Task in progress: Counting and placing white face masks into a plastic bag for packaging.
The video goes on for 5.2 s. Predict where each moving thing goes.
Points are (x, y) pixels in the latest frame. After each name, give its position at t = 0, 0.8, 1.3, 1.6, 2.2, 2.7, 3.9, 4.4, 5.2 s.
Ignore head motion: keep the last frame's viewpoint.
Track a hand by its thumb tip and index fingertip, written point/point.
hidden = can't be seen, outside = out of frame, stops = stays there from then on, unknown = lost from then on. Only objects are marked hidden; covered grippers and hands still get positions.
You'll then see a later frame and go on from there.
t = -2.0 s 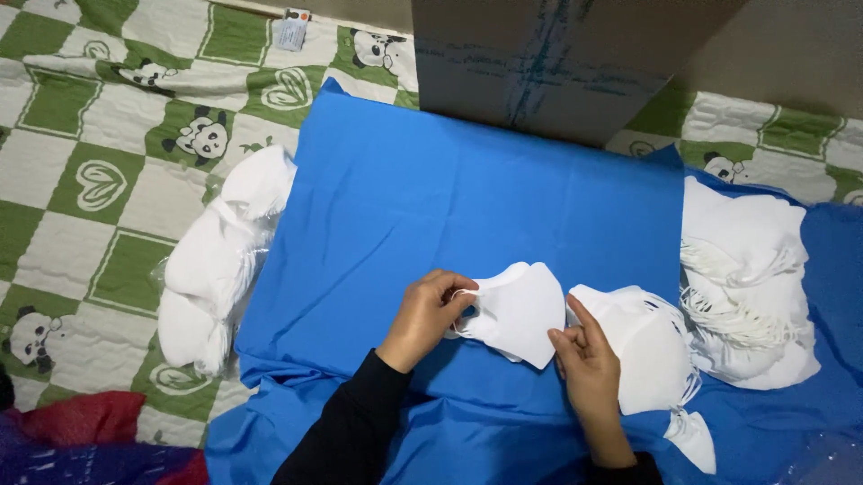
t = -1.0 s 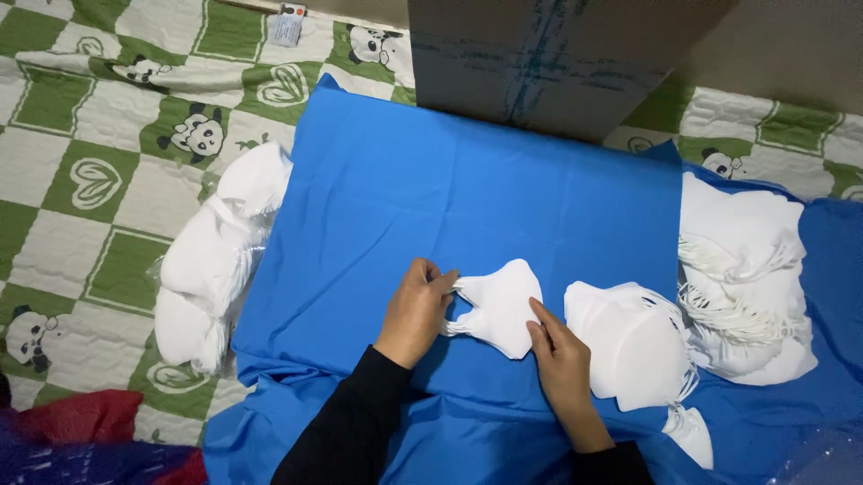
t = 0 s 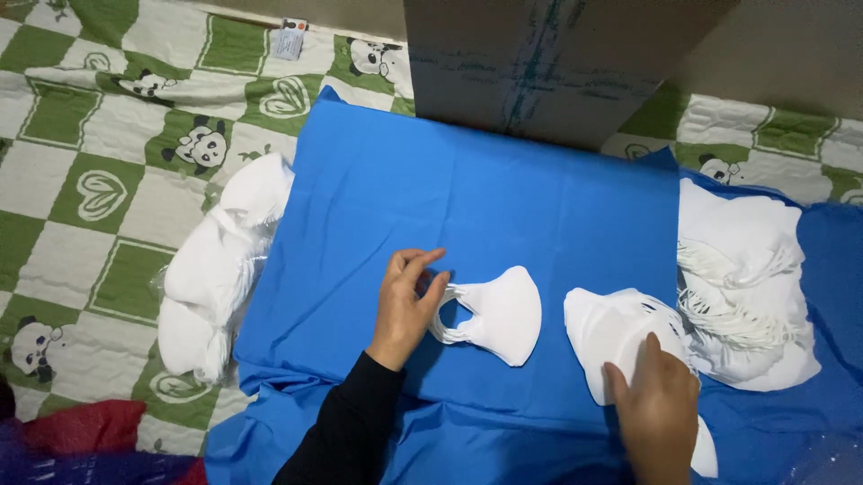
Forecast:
white face mask: (647, 348) (648, 348) (656, 351) (711, 379) (534, 331) (520, 323) (501, 312) stops
left hand: (449, 278)/(444, 254) (449, 281)/(449, 258) (452, 281)/(451, 258) (454, 281)/(453, 258) (490, 328)/(498, 303) (464, 298)/(470, 290) (440, 310)/(455, 280) (438, 306)/(451, 282) (461, 296)/(445, 261)
right hand: (607, 370)/(650, 339) (606, 382)/(626, 346) (636, 381)/(643, 372) (743, 407)/(753, 402) (568, 345)/(567, 327) (554, 335)/(565, 301) (528, 323)/(528, 298) (527, 324)/(526, 298) (593, 386)/(628, 349)

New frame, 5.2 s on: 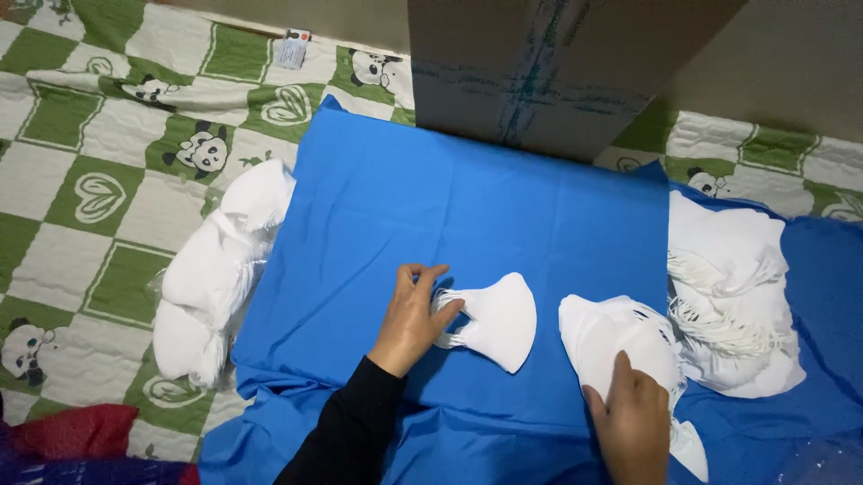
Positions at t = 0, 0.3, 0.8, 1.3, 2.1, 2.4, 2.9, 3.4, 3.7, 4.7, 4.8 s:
white face mask: (642, 361) (642, 361) (643, 359) (650, 363) (541, 350) (534, 339) (526, 334) (510, 329) (503, 324) stops
left hand: (459, 304)/(444, 270) (457, 301)/(443, 269) (456, 302)/(444, 271) (457, 301)/(444, 270) (502, 362)/(506, 350) (479, 320)/(485, 316) (473, 310)/(475, 306) (460, 308)/(465, 296) (453, 307)/(457, 295) (438, 317)/(449, 289) (451, 321)/(448, 287)
right hand: (588, 395)/(622, 358) (589, 392)/(617, 358) (610, 393)/(622, 361) (638, 391)/(645, 379) (573, 364)/(574, 344) (566, 353)/(572, 326) (557, 352)/(568, 319) (537, 345)/(554, 308) (527, 340)/(539, 309) (524, 340)/(526, 316) (536, 345)/(542, 317)

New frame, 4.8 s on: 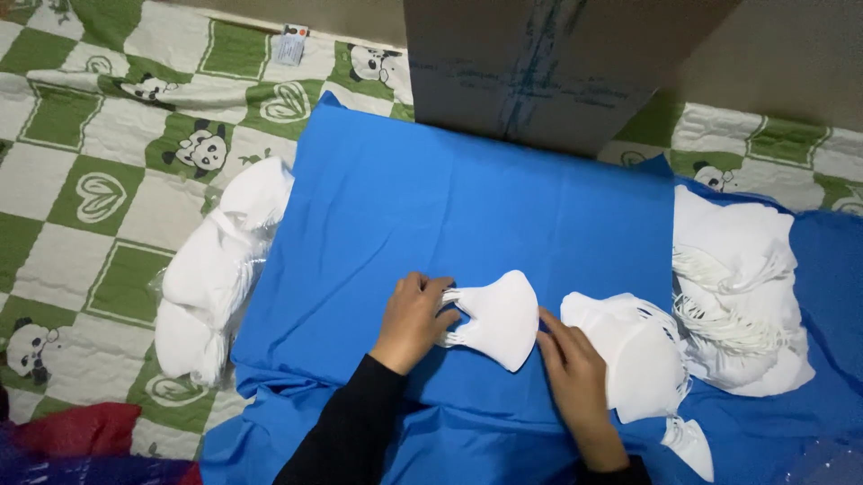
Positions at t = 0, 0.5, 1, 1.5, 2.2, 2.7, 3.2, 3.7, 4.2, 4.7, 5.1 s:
white face mask: (646, 368) (646, 368) (643, 351) (650, 356) (535, 337) (509, 322) (494, 319) stops
left hand: (452, 315)/(449, 281) (457, 289)/(448, 257) (455, 290)/(449, 260) (457, 291)/(451, 262) (493, 338)/(500, 302) (452, 299)/(458, 283) (446, 304)/(454, 288) (430, 307)/(439, 276) (444, 298)/(426, 256) (438, 280)/(433, 252) (440, 283)/(436, 255)
right hand: (538, 339)/(544, 311) (594, 385)/(625, 349) (614, 386)/(627, 351) (640, 382)/(646, 372) (574, 356)/(576, 332) (541, 337)/(557, 302) (526, 330)/(533, 306) (520, 331)/(523, 307) (577, 338)/(584, 311) (598, 371)/(638, 342) (609, 371)/(635, 352)

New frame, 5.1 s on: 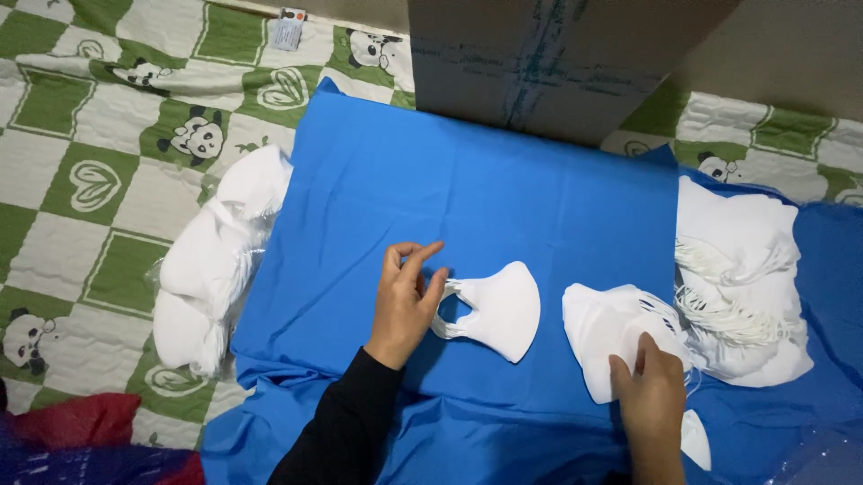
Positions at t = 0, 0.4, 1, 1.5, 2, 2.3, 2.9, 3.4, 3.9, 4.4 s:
white face mask: (627, 342) (647, 347) (651, 390) (538, 348) (535, 313) (513, 309) stops
white face mask: hidden hidden hidden hidden (560, 350) (560, 350) (560, 350) (560, 350) (560, 350) (606, 348)
left hand: (444, 275)/(441, 247) (449, 278)/(443, 250) (469, 287)/(468, 262) (503, 340)/(497, 342) (468, 290)/(473, 273) (457, 290)/(461, 275) (448, 298)/(454, 277) (455, 301)/(450, 269) (473, 293)/(477, 275) (482, 301)/(487, 287)
right hand: (613, 364)/(639, 345) (643, 374)/(650, 347) (662, 400)/(663, 384) (569, 363)/(577, 323) (569, 329)/(584, 292) (542, 322)/(557, 288) (534, 322)/(544, 294) (586, 334)/(604, 299) (593, 356)/(617, 326) (647, 366)/(662, 364)

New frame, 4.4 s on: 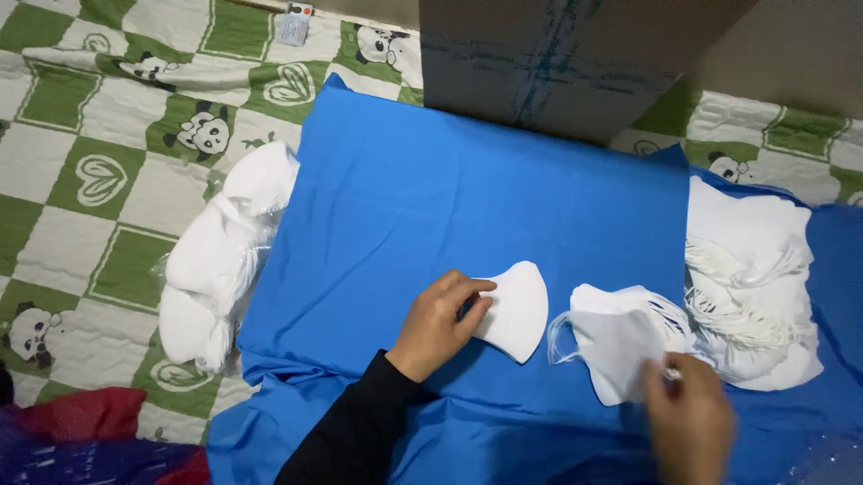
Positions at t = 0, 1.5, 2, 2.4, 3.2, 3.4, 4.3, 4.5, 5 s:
white face mask: (615, 352) (512, 314) hidden hidden hidden hidden hidden hidden hidden
stack of white face masks: (511, 313) (511, 313) (507, 310) (501, 314) (515, 327) stops
left hand: (486, 301)/(491, 287) (458, 297)/(466, 285) (490, 301)/(473, 263) (486, 311)/(473, 276) (504, 323)/(513, 301) (508, 325)/(511, 307) (505, 333)/(513, 301) stops
right hand: (651, 367)/(665, 365) (535, 320)/(543, 293) (532, 317)/(553, 290) (527, 320)/(545, 294) (520, 355)/(541, 310) (521, 353)/(541, 306) (511, 365)/(554, 303) (519, 361)/(568, 305) (518, 362)/(557, 315)

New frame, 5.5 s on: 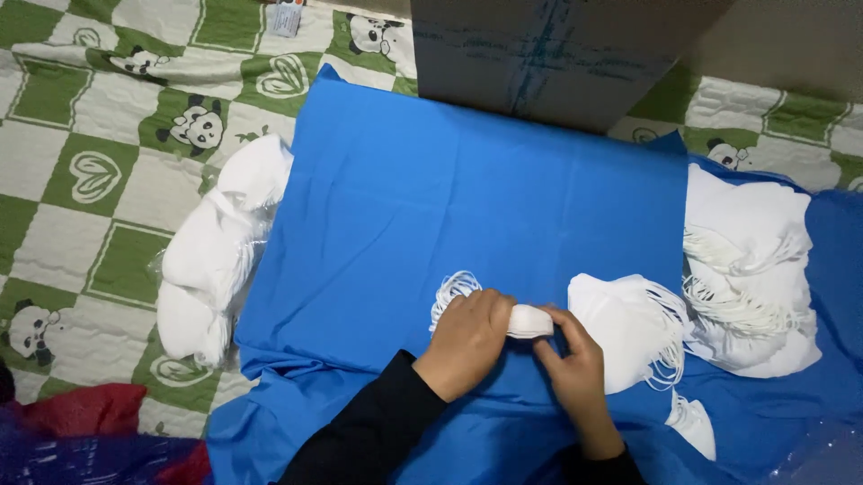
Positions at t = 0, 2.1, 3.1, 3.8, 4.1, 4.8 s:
stack of white face masks: (518, 321) (502, 339) stops
clear plastic bag: hidden (835, 452) (529, 253) (477, 167) (479, 169) (483, 214)
left hand: (509, 326)/(511, 304) (483, 291)/(479, 262) (447, 254)/(447, 243) (456, 245)/(461, 226) (446, 231)/(449, 203) (458, 255)/(464, 215)
right hand: (530, 345)/(537, 312) (783, 430)/(759, 427) (576, 277)/(576, 269) (542, 299)/(554, 275) (511, 336)/(560, 302) (508, 341)/(536, 318)

